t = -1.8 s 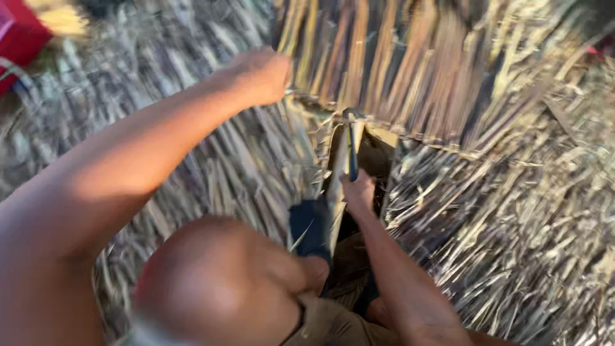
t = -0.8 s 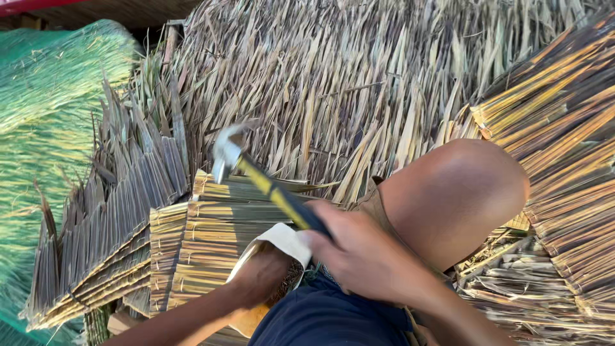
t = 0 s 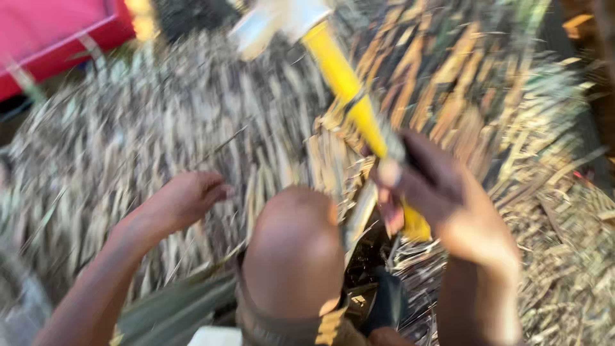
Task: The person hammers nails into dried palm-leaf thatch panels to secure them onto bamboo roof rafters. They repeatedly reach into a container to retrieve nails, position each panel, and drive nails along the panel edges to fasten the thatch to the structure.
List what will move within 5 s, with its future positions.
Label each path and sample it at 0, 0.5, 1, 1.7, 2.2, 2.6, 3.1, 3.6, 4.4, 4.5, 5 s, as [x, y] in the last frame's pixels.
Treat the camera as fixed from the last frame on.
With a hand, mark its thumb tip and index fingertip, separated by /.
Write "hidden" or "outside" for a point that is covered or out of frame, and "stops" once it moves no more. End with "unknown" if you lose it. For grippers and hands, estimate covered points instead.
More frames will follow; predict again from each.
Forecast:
claw hammer with yellow and black handle: [356, 106] [396, 137] [408, 120] [409, 120] [405, 135] [424, 120] [404, 106] [399, 116] [352, 77] [340, 69] [190, 261]
left hand: [230, 193]/[224, 196] [373, 119]/[375, 117] [381, 112]/[385, 113] [382, 110]/[386, 109] [357, 100]/[353, 104] [340, 113]/[348, 108] [344, 121]/[347, 111] [355, 102]/[355, 105] [272, 133]/[280, 127] [260, 142]/[266, 134] [251, 328]/[254, 295]
right hand: [378, 168]/[366, 162] [393, 146]/[397, 155] [401, 133]/[401, 148] [398, 137]/[396, 151] [398, 142]/[396, 156] [404, 130]/[401, 140] [399, 114]/[409, 120] [394, 130]/[396, 141] [361, 102]/[369, 102] [366, 97]/[383, 96] [229, 279]/[226, 260]

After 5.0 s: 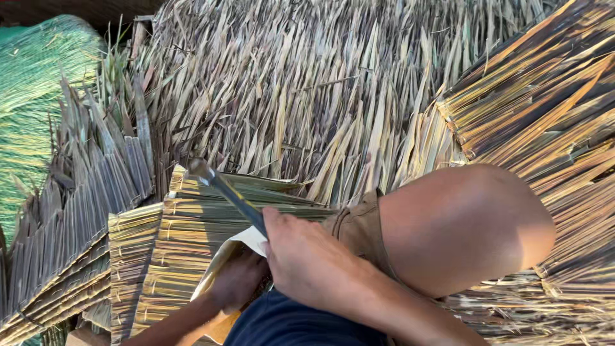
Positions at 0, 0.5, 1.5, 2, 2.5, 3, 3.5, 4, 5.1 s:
claw hammer with yellow and black handle: [242, 206] [253, 204] [293, 170] outside outside outside outside [587, 194] [586, 188]
yellow-green palm-leaf thatch panel: [211, 231] [211, 231] [260, 195] [351, 25] outside [606, 70] outside [607, 78] [607, 78]
left hand: [253, 283]/[269, 257] [250, 259]/[241, 249] [202, 181]/[204, 179] outside [541, 36]/[541, 35] [510, 107]/[504, 107] [516, 79]/[518, 75] [515, 77]/[515, 74] [563, 159]/[565, 161]
right hand: [267, 240]/[271, 221] [275, 237]/[277, 221] [296, 210]/[296, 184] outside outside outside outside/[613, 207] [572, 204]/[573, 211] [569, 193]/[560, 205]

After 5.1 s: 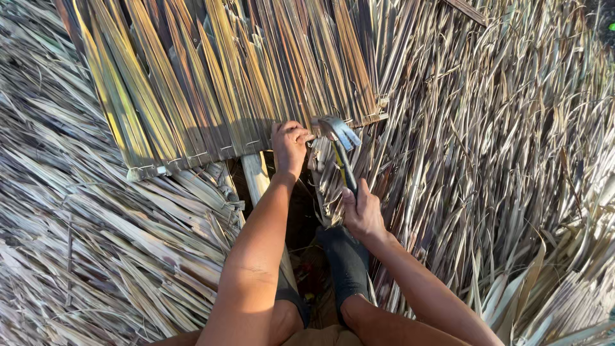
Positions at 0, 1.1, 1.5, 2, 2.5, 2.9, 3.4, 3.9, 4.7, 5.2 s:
claw hammer with yellow and black handle: [344, 165] [348, 156] [335, 174] [358, 194] [339, 165] [326, 168] [234, 272] hidden outside hidden
left hand: [305, 138]/[307, 137] [288, 139]/[281, 137] [288, 135]/[276, 148] [290, 134]/[273, 151] [281, 150]/[281, 142] [264, 155]/[272, 156] [27, 139]/[28, 139] outside outside outside
right hand: [345, 189]/[353, 193] [352, 175]/[359, 182] [344, 196]/[349, 197] [352, 206]/[355, 209] [342, 187]/[352, 194] [329, 190]/[339, 195] [270, 311]/[294, 294] unknown

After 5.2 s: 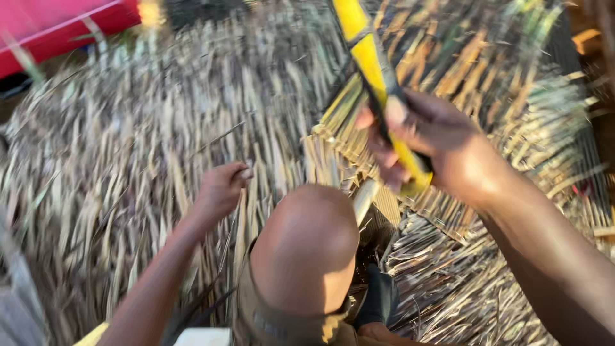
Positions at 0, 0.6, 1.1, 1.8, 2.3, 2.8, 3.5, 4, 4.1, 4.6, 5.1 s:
claw hammer with yellow and black handle: [375, 72] [372, 165] [366, 161] [377, 174] [361, 168] [364, 150] [367, 171] [369, 165] [365, 159] [356, 157] [331, 185]
left hand: [248, 173]/[248, 175] [351, 142]/[352, 147] [353, 142]/[355, 143] [323, 130]/[318, 125] [317, 128]/[314, 126] [312, 124]/[314, 123] [320, 129]/[314, 128] [308, 124]/[305, 118] [311, 128]/[309, 123] [287, 187]/[286, 195] [257, 299]/[261, 292]
right hand: [396, 104]/[371, 123] [368, 181]/[370, 194] [362, 172]/[366, 186] [370, 185]/[374, 197] [356, 172]/[358, 183] [362, 166]/[354, 177] [358, 181]/[365, 190] [359, 173]/[364, 186] [356, 167]/[361, 182] [346, 171]/[351, 175] [335, 194]/[352, 186]

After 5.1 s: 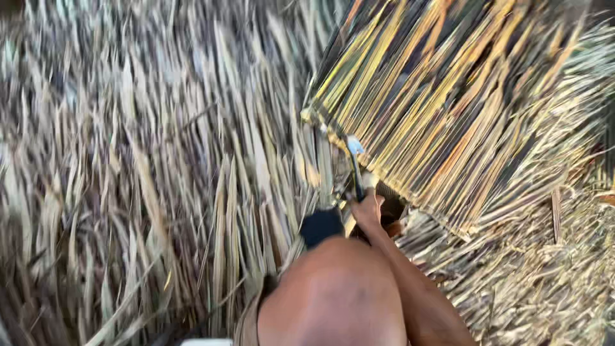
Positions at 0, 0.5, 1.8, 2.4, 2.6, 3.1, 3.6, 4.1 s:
claw hammer with yellow and black handle: [357, 178] [394, 162] [398, 170] [402, 168] [404, 174] [407, 149] [400, 156] [424, 160]
left hand: [256, 303]/[260, 293] [314, 265]/[322, 256] [286, 203]/[295, 191] [298, 192]/[305, 180] [297, 189]/[303, 176] [301, 184]/[308, 171] [318, 164]/[323, 150] [357, 133]/[364, 126]
right hand: [358, 190]/[380, 184] [379, 188]/[396, 182] [383, 185]/[402, 191] [385, 183]/[411, 188] [389, 178]/[417, 178] [392, 167]/[413, 173] [389, 176]/[401, 170] [414, 163]/[411, 175]

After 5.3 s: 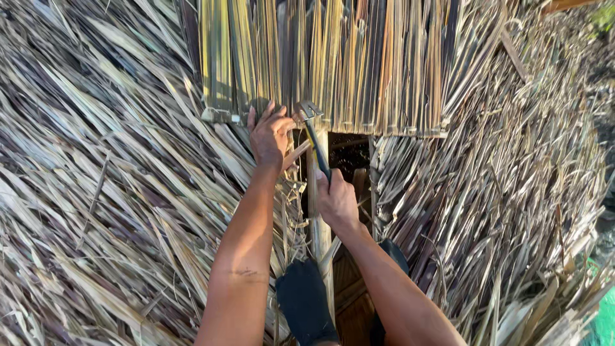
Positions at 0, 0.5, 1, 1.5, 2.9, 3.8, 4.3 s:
claw hammer with yellow and black handle: [318, 151] [322, 143] [354, 152] [328, 171] [320, 202] [316, 187] [319, 189]
left hand: [284, 124]/[292, 126] [278, 134]/[282, 107] [278, 134]/[284, 105] [265, 142]/[266, 120] [249, 282]/[201, 281] [250, 272]/[206, 272] [250, 272]/[208, 271]
right hand: [320, 170]/[328, 182] [322, 165]/[320, 174] [341, 184]/[336, 187] [327, 200]/[340, 198] [320, 226]/[322, 213] [322, 217]/[324, 207] [322, 217]/[324, 208]

